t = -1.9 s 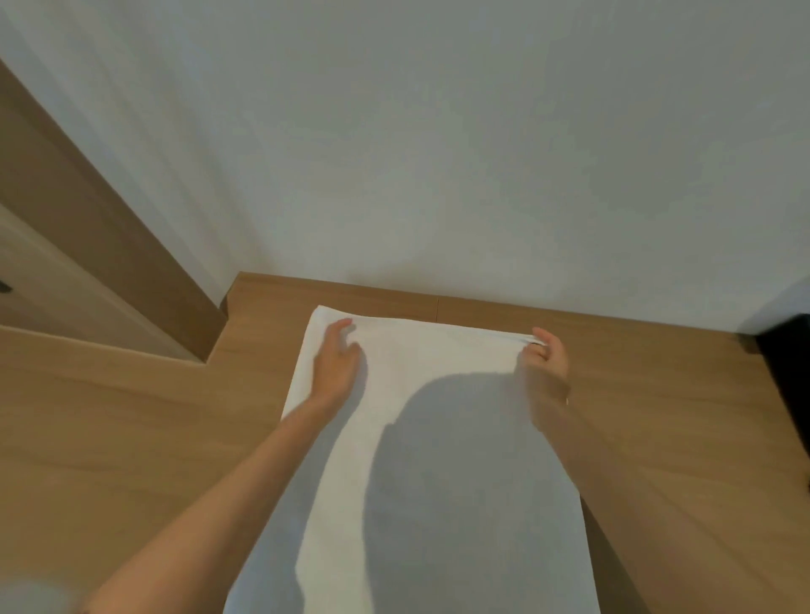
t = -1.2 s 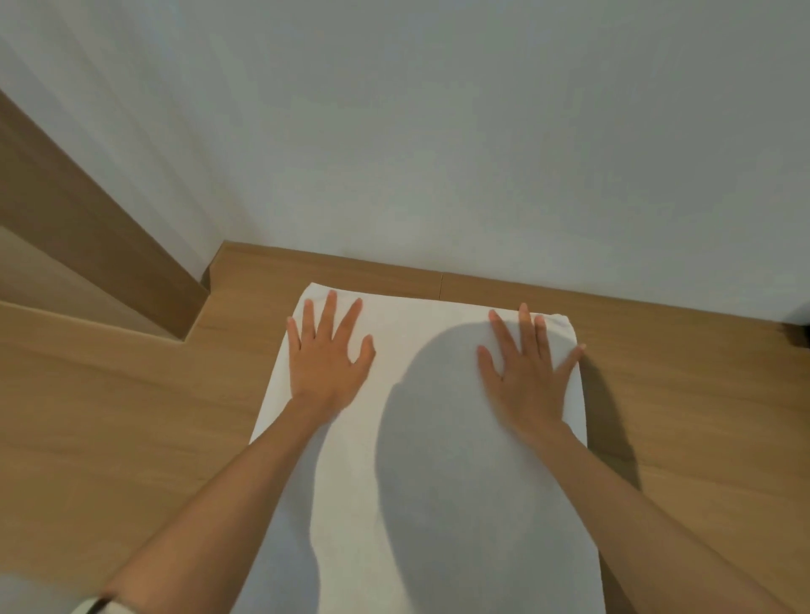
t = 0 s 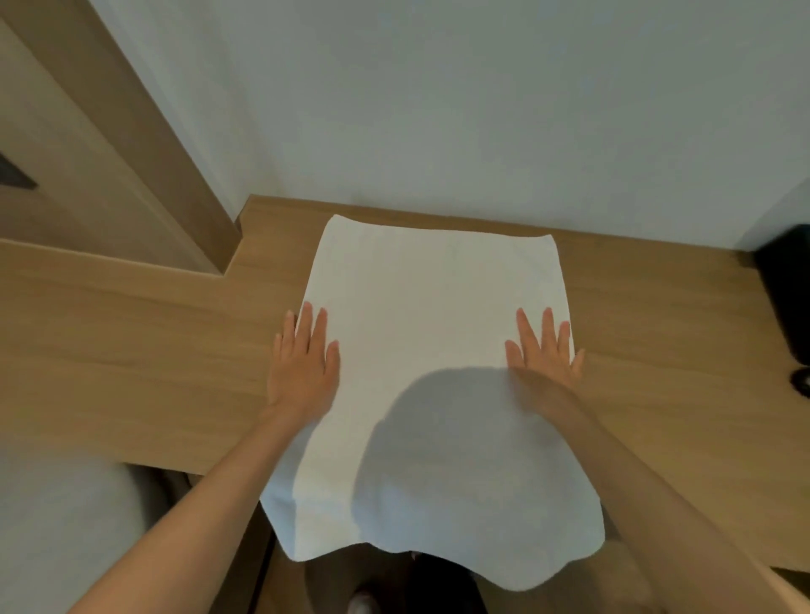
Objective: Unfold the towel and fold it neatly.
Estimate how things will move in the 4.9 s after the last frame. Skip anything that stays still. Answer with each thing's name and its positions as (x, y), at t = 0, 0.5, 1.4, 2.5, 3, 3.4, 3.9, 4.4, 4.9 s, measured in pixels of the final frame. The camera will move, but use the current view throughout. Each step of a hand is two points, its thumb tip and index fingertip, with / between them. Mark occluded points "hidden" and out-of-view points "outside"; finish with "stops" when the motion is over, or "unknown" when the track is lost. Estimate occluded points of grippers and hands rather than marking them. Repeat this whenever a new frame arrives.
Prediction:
left hand: (330, 341)/(317, 306) (384, 437)/(384, 392) (285, 494)/(257, 476) (253, 495)/(262, 488) (260, 513)/(260, 491) (324, 469)/(318, 432) (293, 413)/(285, 372) (301, 370)/(291, 333) (302, 309)/(300, 326)
right hand: (513, 343)/(520, 311) (474, 465)/(472, 420) (557, 549)/(594, 538) (597, 566)/(603, 563) (558, 550)/(563, 540) (504, 513)/(509, 479) (518, 432)/(536, 392) (525, 409)/(574, 387) (573, 324)/(565, 333)

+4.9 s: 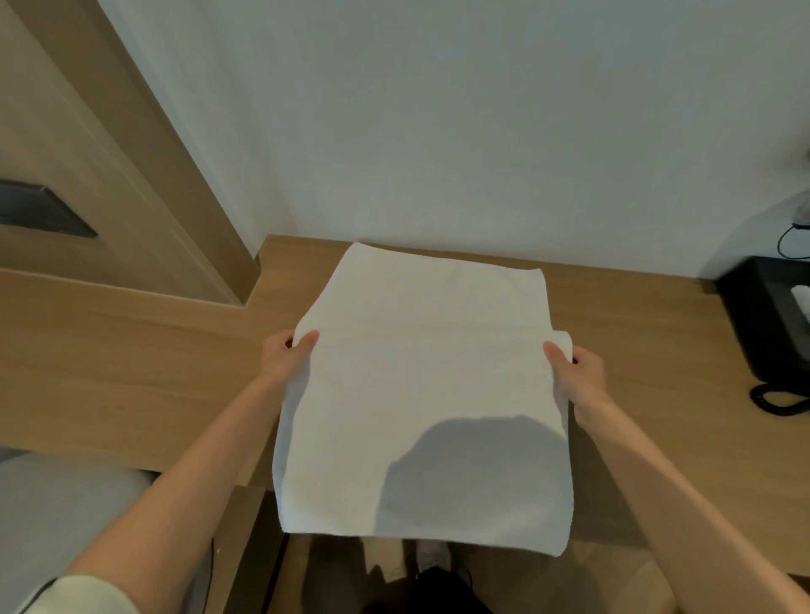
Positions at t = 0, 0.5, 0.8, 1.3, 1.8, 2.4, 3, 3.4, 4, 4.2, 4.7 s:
white towel: (430, 380) (431, 378) (432, 392) (428, 411) (420, 454) (407, 470) (414, 418) (428, 374) (431, 364) stops
left hand: (315, 334)/(313, 349) (330, 371)/(322, 364) (318, 408)/(312, 413) (300, 492)/(289, 483) (257, 544)/(265, 530) (226, 573)/(235, 541) (258, 400)/(268, 417) (305, 337)/(307, 354) (317, 328)/(315, 339) (321, 329)/(315, 343) (420, 382)/(416, 347)
right hand: (547, 344)/(542, 352) (527, 398)/(533, 386) (540, 430)/(555, 432) (537, 513)/(547, 510) (555, 570)/(553, 556) (554, 612)/(558, 588) (577, 462)/(570, 461) (561, 394)/(553, 408) (554, 385)/(547, 398) (553, 386)/(553, 398) (433, 391)/(447, 356)

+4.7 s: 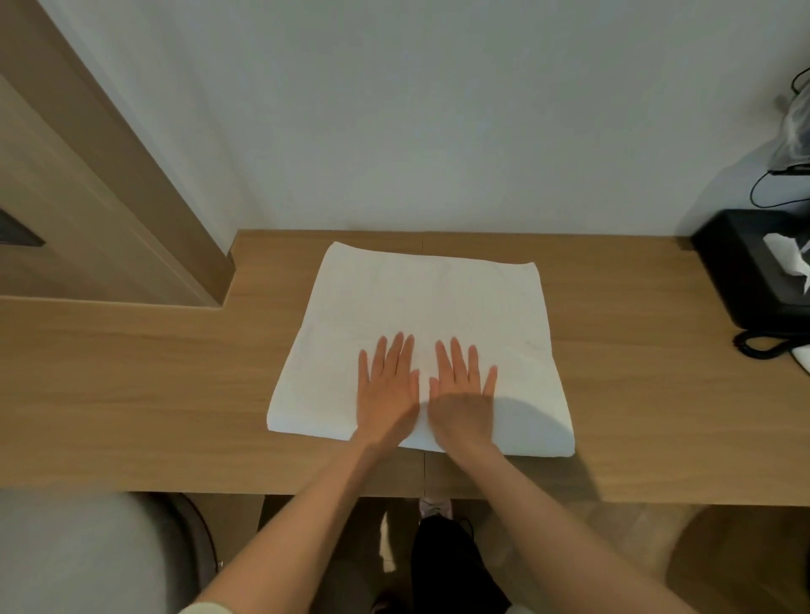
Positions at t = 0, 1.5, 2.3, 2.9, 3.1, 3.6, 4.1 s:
left hand: (418, 367)/(410, 331) (303, 427)/(324, 395) (302, 306)/(297, 305) (324, 310)/(309, 321) (323, 307)/(311, 320) (320, 308)/(304, 297) (390, 323)/(392, 290)
right hand: (431, 374)/(442, 337) (540, 451)/(523, 418) (582, 333)/(587, 334) (539, 318)/(556, 337) (556, 318)/(562, 337) (552, 343)/(550, 321) (469, 337)/(480, 306)

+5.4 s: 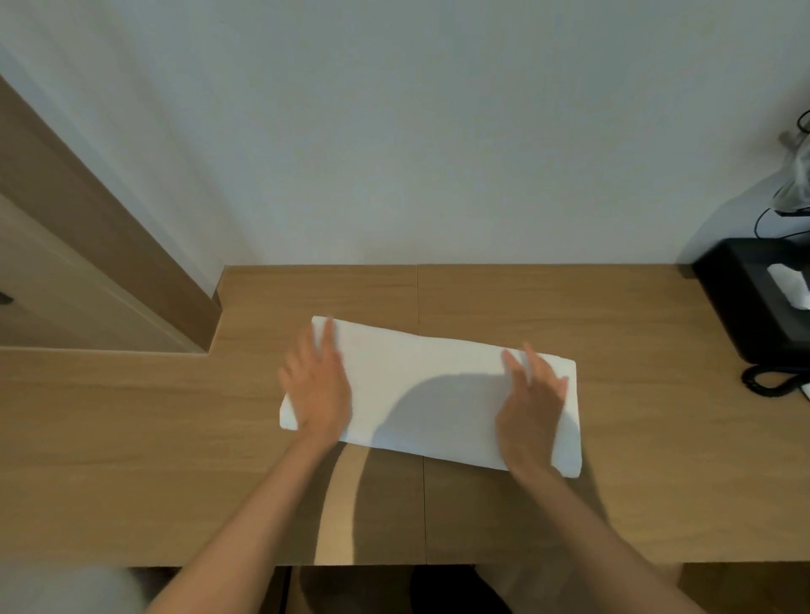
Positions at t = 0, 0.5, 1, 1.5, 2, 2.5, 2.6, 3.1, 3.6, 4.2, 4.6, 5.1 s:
white towel: (433, 396) (433, 396) (435, 395) (433, 403) (376, 504) outside outside outside hidden hidden hidden outside
left hand: (333, 352)/(321, 318) (358, 372)/(350, 333) (334, 367)/(304, 331) (332, 375)/(326, 346) (226, 511)/(213, 466) outside outside unknown
right hand: (524, 399)/(512, 352) (496, 388)/(504, 354) (522, 395)/(545, 370) (520, 396)/(538, 368) (484, 475)/(504, 427) outside outside outside unknown

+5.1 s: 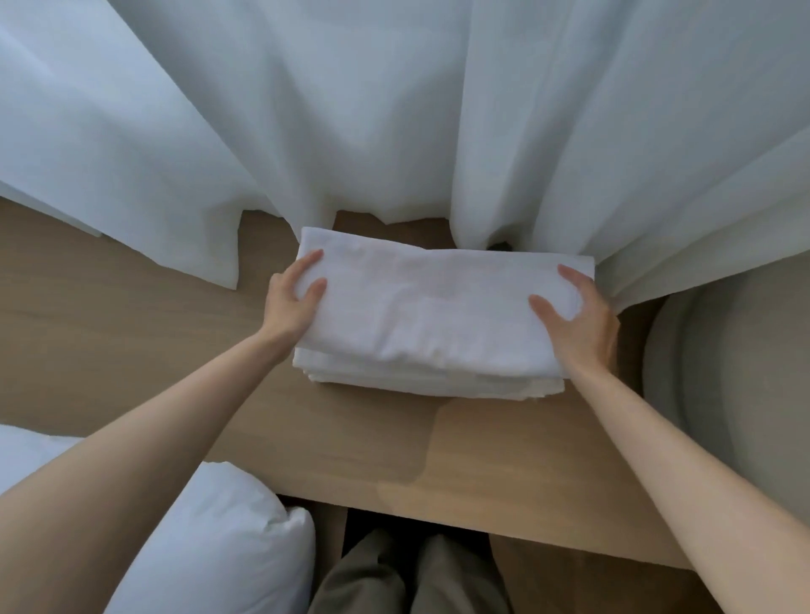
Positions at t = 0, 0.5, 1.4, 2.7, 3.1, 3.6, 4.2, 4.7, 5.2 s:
left hand: (323, 279)/(320, 250) (321, 298)/(312, 304) (315, 296)/(308, 304) (376, 312)/(363, 271) (371, 330)/(352, 291) (391, 401)/(390, 355) (385, 459)/(393, 421) (399, 399)/(410, 376) (404, 396)/(412, 374)
right hand: (534, 295)/(562, 267) (555, 309)/(574, 311) (559, 320)/(559, 332) (489, 318)/(514, 281) (493, 332)/(511, 296) (509, 416)/(507, 376) (456, 445)/(458, 404) (435, 375)/(441, 342) (440, 379)/(444, 358)

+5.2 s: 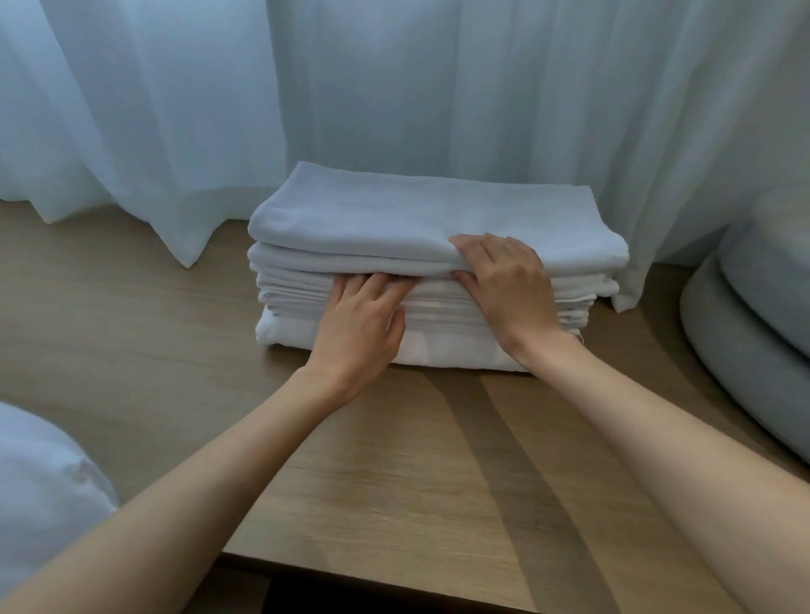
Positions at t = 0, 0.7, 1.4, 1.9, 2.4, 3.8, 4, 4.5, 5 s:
white towel: (438, 222) (419, 219) (428, 223) (407, 215) (404, 214) (416, 204) (414, 199) (413, 201) (422, 182)
left hand: (399, 306)/(413, 271) (569, 282)/(575, 214) (561, 250)/(556, 216) (573, 201)/(551, 187) (565, 194)/(548, 178) (416, 220)/(403, 193) (414, 208)/(395, 190) (414, 209)/(397, 191) (372, 218)/(407, 170)
right hand: (453, 269)/(456, 240) (533, 327)/(572, 289) (596, 273)/(575, 287) (567, 276)/(558, 244) (566, 263)/(560, 256) (618, 176)/(560, 232) (639, 189)/(562, 258) (612, 177)/(543, 219) (587, 167)/(612, 161)

